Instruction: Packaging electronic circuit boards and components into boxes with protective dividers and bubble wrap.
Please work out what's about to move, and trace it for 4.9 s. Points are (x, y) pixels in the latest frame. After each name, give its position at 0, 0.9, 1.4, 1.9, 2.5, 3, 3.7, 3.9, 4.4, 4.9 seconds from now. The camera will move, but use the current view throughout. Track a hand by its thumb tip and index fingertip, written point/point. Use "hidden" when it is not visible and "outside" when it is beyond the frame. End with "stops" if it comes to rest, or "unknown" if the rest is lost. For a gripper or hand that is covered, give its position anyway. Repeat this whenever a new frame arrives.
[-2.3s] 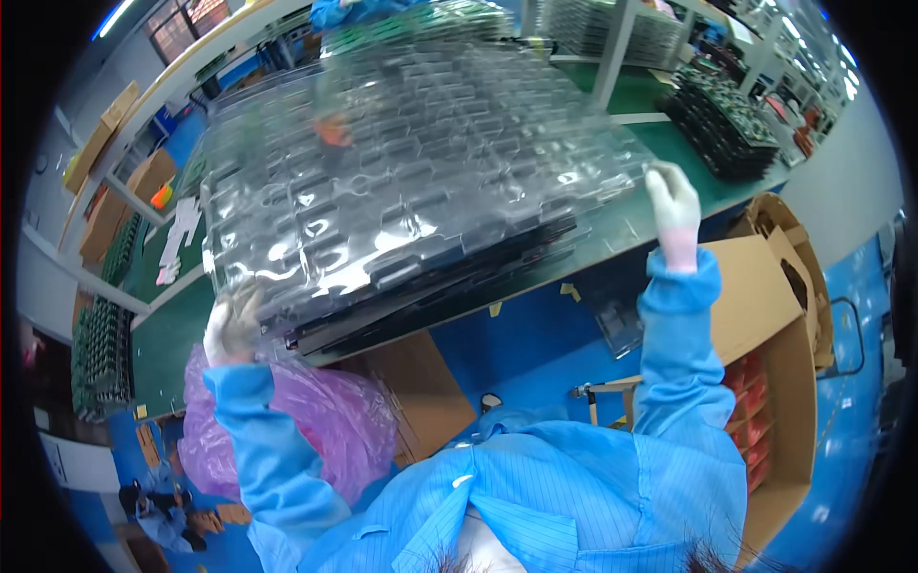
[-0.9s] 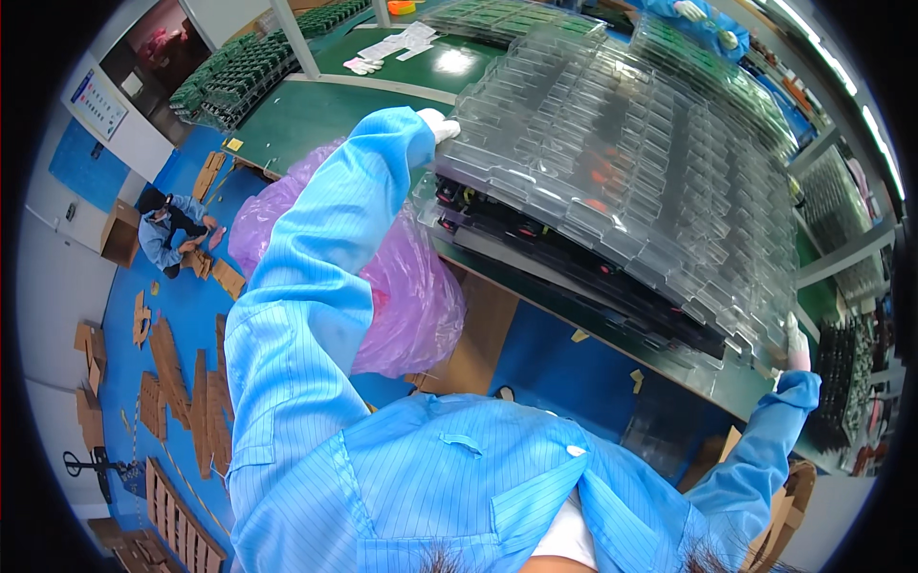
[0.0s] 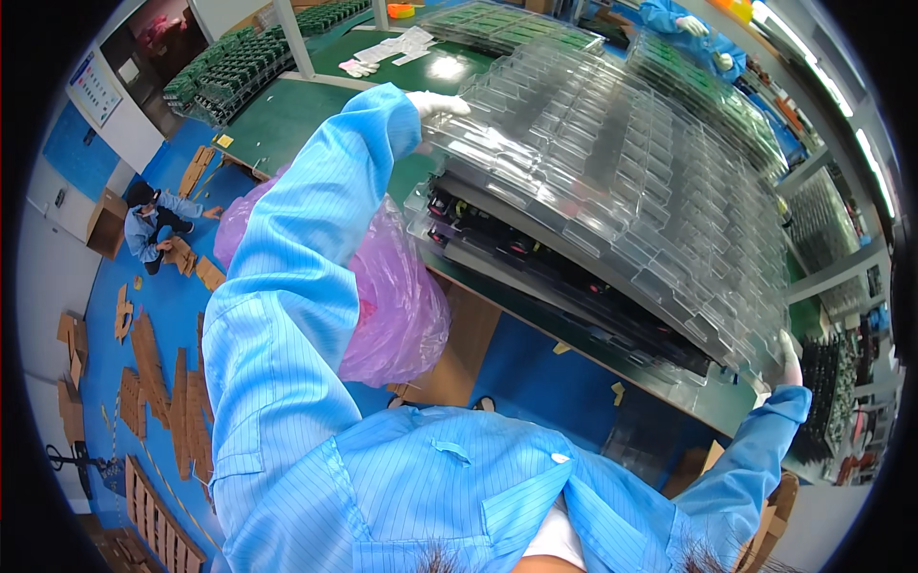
clear plastic tray: (617, 186) (642, 191) (634, 171) (302, 130) (182, 231) (211, 310) (232, 372) (260, 385) (252, 381) (247, 367)
purple plastic bag: (376, 294) (376, 294) (376, 294) (376, 294) (376, 294) (376, 294) (376, 294) (376, 294) (376, 294) (335, 269)
left hand: (467, 109)/(460, 116) (471, 147)/(465, 151) (430, 129)/(432, 133) (123, 226)/(162, 190) (172, 323)/(177, 311) (234, 402)/(244, 397) (241, 361)/(228, 365) (243, 376)/(233, 377) (235, 379)/(227, 370) (242, 379)/(237, 368)
right hand: (783, 334)/(768, 338) (787, 353)/(779, 348) (797, 353)/(793, 341) (692, 248)/(677, 227) (223, 229)/(238, 203) (207, 343)/(214, 320) (276, 427)/(274, 403) (307, 437)/(308, 415) (303, 327)/(304, 286) (355, 224)/(371, 214)

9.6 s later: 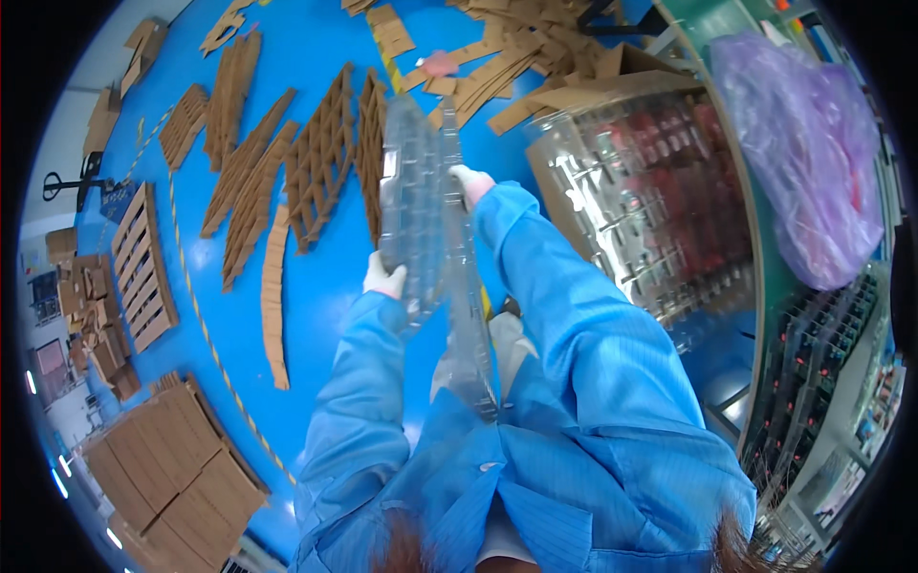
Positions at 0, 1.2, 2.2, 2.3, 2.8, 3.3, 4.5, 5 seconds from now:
clear plastic tray: (410, 208) (397, 224) (354, 199) (373, 197) (480, 244) (469, 271) (440, 255) (432, 259)
clear plastic tray: (463, 258) (453, 199) (461, 285) (434, 299) (532, 326) (511, 304) (447, 258) hidden
left hand: (400, 269)/(388, 254) (380, 273)/(372, 258) (318, 228)/(320, 206) (332, 231)/(335, 208) (428, 293)/(438, 264) (432, 331)/(439, 300) (439, 313)/(418, 281) (423, 310)/(406, 282)
right hand: (440, 175)/(439, 185) (459, 306)/(472, 298) (472, 334)/(470, 314) (487, 355)/(484, 332) (375, 369)/(370, 352) (494, 310)/(497, 311) (454, 250)/(449, 246) (448, 248)/(442, 243)

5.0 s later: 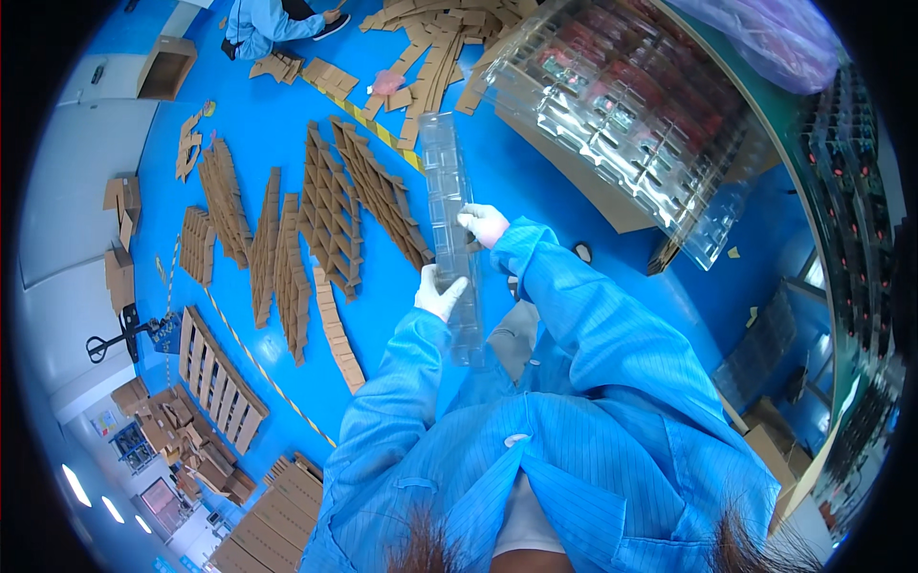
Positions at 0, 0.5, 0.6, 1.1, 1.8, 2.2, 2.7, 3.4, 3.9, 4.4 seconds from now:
clear plastic tray: (452, 236) (431, 216) (430, 210) (424, 222) (440, 237) (438, 238) (422, 250) (393, 266) (421, 241) (453, 195)
clear plastic tray: (624, 115) (624, 115) (624, 115) (624, 115) (635, 119) (638, 112) (600, 125) (602, 170) (469, 179) (474, 195)
left hand: (464, 285)/(440, 268) (459, 285)/(427, 279) (455, 286)/(423, 282) (450, 291)/(427, 288) (421, 293)/(408, 284) (418, 293)/(404, 282) (397, 297)/(384, 287) (362, 311)/(357, 303) (407, 279)/(401, 273) (471, 231)/(459, 230)
right hand: (460, 218)/(455, 218) (428, 232)/(434, 229) (430, 231)/(438, 228) (418, 215)/(422, 218) (706, 254)/(712, 264) (711, 249)/(712, 238) (688, 271)/(689, 247) (639, 344)/(649, 311) (530, 287)/(532, 256) (530, 281)/(526, 248)

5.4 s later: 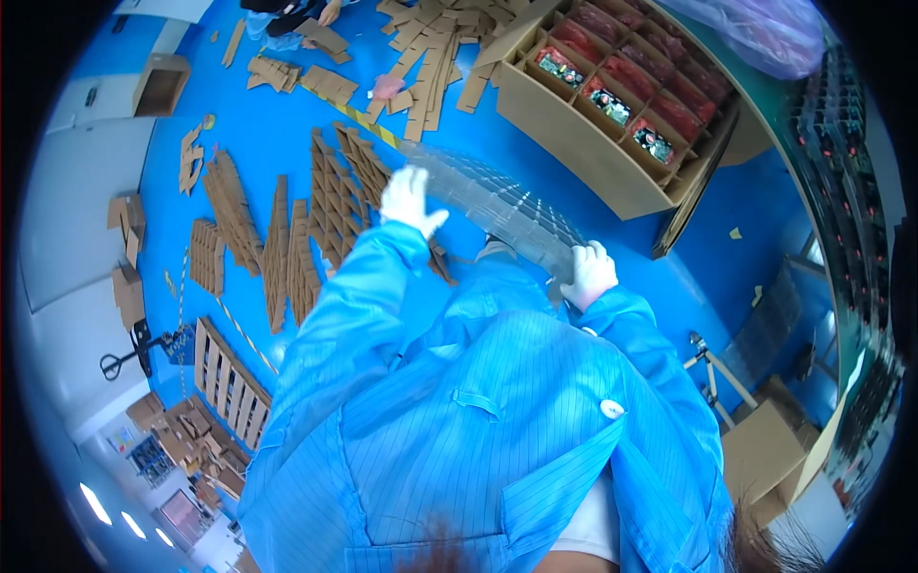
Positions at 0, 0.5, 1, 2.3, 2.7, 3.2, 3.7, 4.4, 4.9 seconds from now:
clear plastic tray: (495, 212) (499, 205) (522, 200) (495, 213) (502, 203) (579, 312) (682, 438) (802, 422) (847, 359)
left hand: (438, 206)/(421, 173) (429, 210)/(426, 180) (431, 208)/(446, 180) (471, 213)/(480, 199) (466, 219)/(479, 210) (541, 247)/(555, 241) (638, 338)/(650, 343) (752, 317)/(755, 321) (775, 292)/(794, 302)
right hand: (566, 280)/(577, 254) (572, 306)/(588, 283) (560, 292)/(574, 271) (552, 268)/(568, 255) (556, 271)/(567, 260) (601, 330)/(613, 327) (611, 433)/(622, 437) (714, 403)/(722, 406) (768, 362)/(771, 368)

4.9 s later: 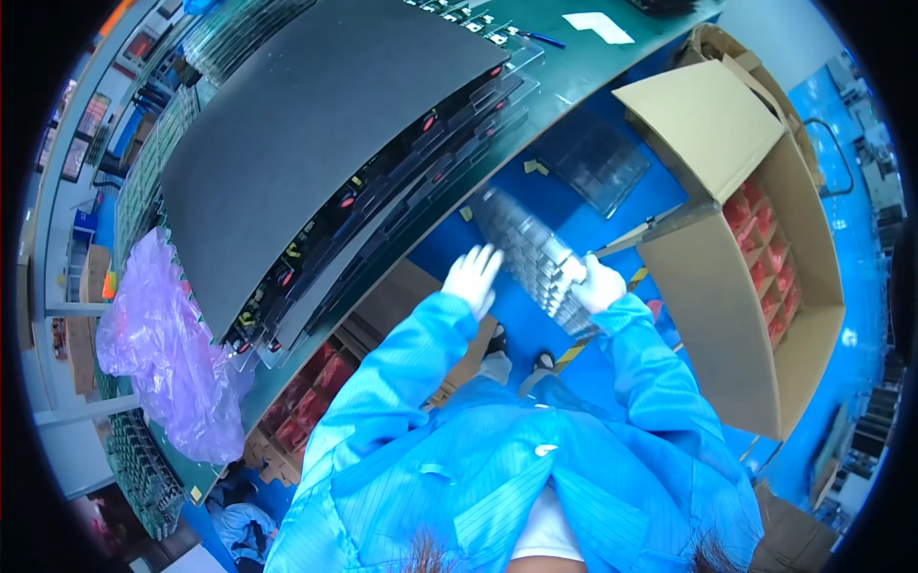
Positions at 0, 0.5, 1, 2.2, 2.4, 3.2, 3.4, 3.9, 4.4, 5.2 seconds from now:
clear plastic tray: (534, 258) (522, 202) (549, 174) (557, 153) (531, 170) stops
black foam sheet: (308, 143) (308, 143) (308, 143) (308, 143) (308, 143) (308, 143) (308, 143) (308, 143) (269, 127) outside
left hand: (484, 293)/(495, 256) (419, 402)/(407, 382) (453, 393)/(442, 376) (437, 399)/(430, 387) (429, 393)/(423, 381) (493, 306)/(492, 292) (473, 297)/(469, 285) (255, 330)/(261, 305) (222, 291)/(239, 282) (370, 326)/(373, 299)
right hand: (577, 284)/(588, 271) (537, 190)/(547, 178) (533, 145)/(535, 136) (581, 121)/(590, 122) (560, 173)/(559, 172) (620, 321)/(618, 309) (611, 312)/(607, 300) (511, 46)/(514, 33) (476, 20)/(469, 23) (745, 5)/outside

